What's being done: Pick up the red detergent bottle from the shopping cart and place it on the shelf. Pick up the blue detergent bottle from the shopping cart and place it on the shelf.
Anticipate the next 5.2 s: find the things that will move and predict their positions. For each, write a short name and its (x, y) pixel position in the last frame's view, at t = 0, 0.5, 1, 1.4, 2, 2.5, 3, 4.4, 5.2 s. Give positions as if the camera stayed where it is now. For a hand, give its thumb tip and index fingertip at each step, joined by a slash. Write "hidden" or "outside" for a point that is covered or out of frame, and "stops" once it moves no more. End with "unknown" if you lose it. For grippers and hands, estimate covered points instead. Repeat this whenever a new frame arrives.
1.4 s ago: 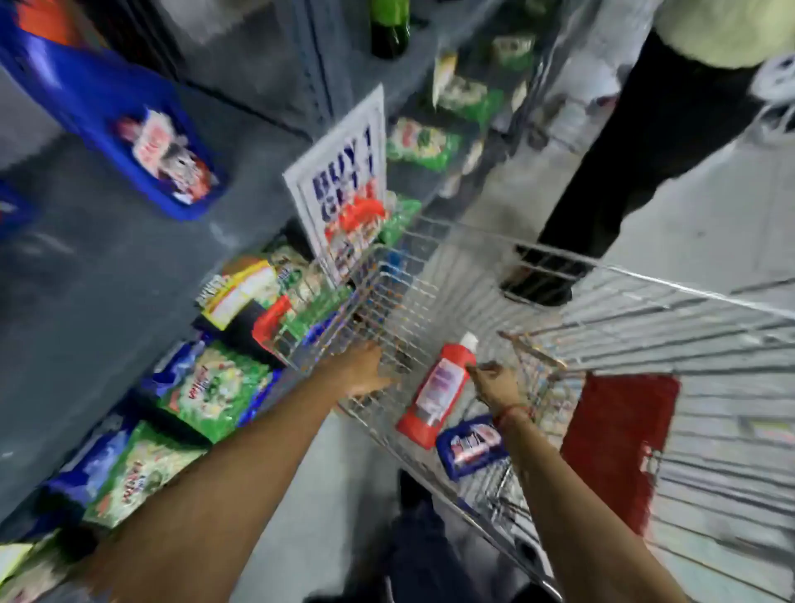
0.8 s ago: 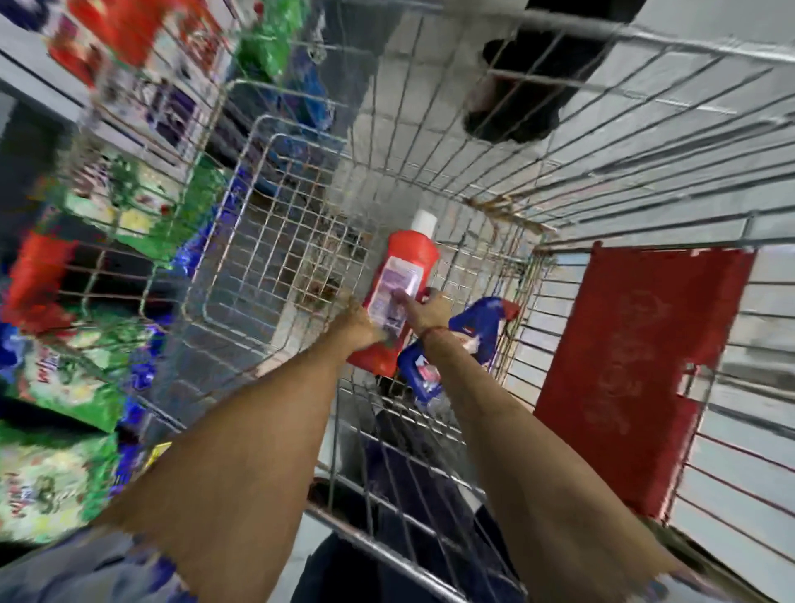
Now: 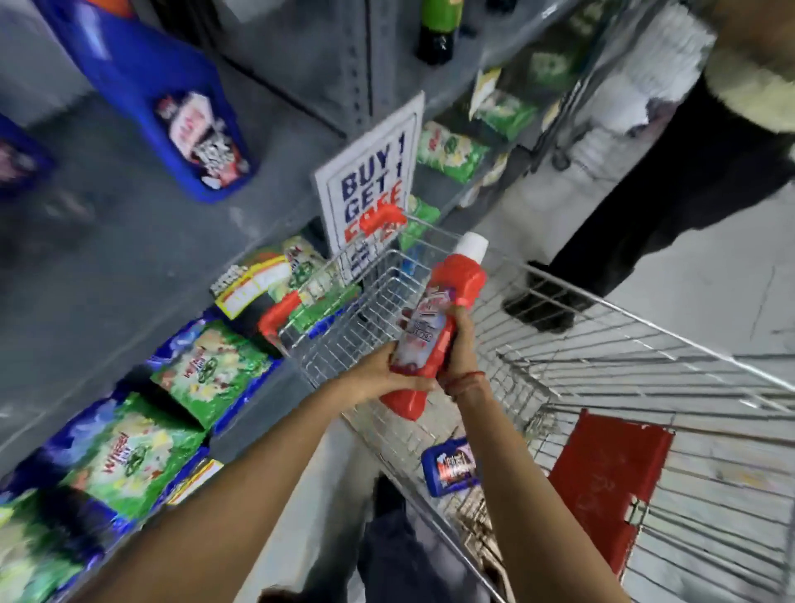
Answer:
red Harpic bottle with white cap: (431, 326) (43, 338) outside outside outside outside stops
blue Harpic bottle with orange cap: (452, 466) (452, 466) (452, 466) (452, 466) (452, 466) (452, 466) (452, 466) (442, 334) (32, 188)
left hand: (437, 390)/(428, 355) (136, 433)/(96, 386) outside outside outside (48, 458)/(39, 437) (428, 388)/(425, 365) (451, 386)/(438, 350) (133, 259)/(64, 231)
right hand: (433, 308)/(409, 311) outside unknown

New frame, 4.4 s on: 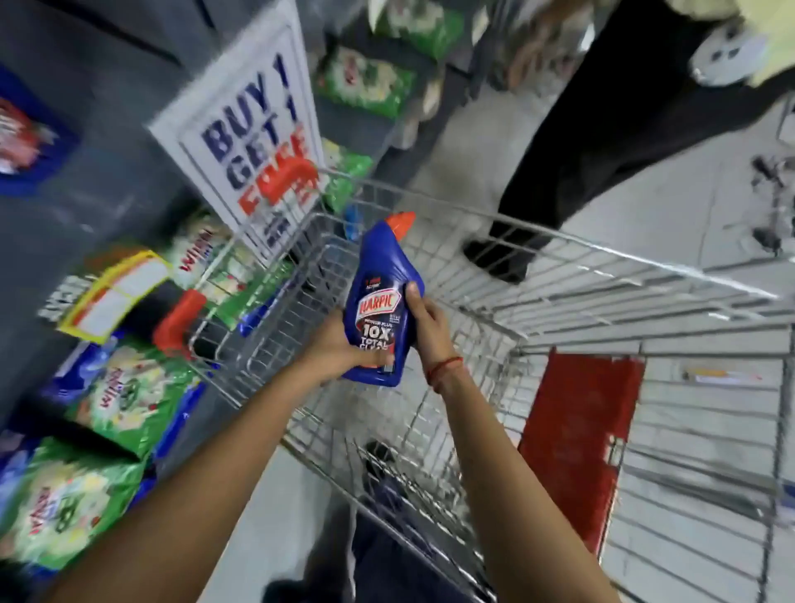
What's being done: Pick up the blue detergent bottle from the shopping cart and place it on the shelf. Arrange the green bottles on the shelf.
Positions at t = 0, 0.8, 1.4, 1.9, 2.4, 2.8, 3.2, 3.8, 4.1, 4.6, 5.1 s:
blue Harpic bottle with orange cap: (381, 305) outside outside outside outside outside outside stops
blue Harpic bottle with orange cap: (22, 134) (22, 134) (22, 134) outside outside outside outside outside outside outside hidden
left hand: (399, 364)/(380, 323) outside outside outside outside outside outside outside outside outside unknown
right hand: (401, 290)/(392, 309) outside outside outside/(8, 72) outside outside/(1, 70) outside outside outside outside outside

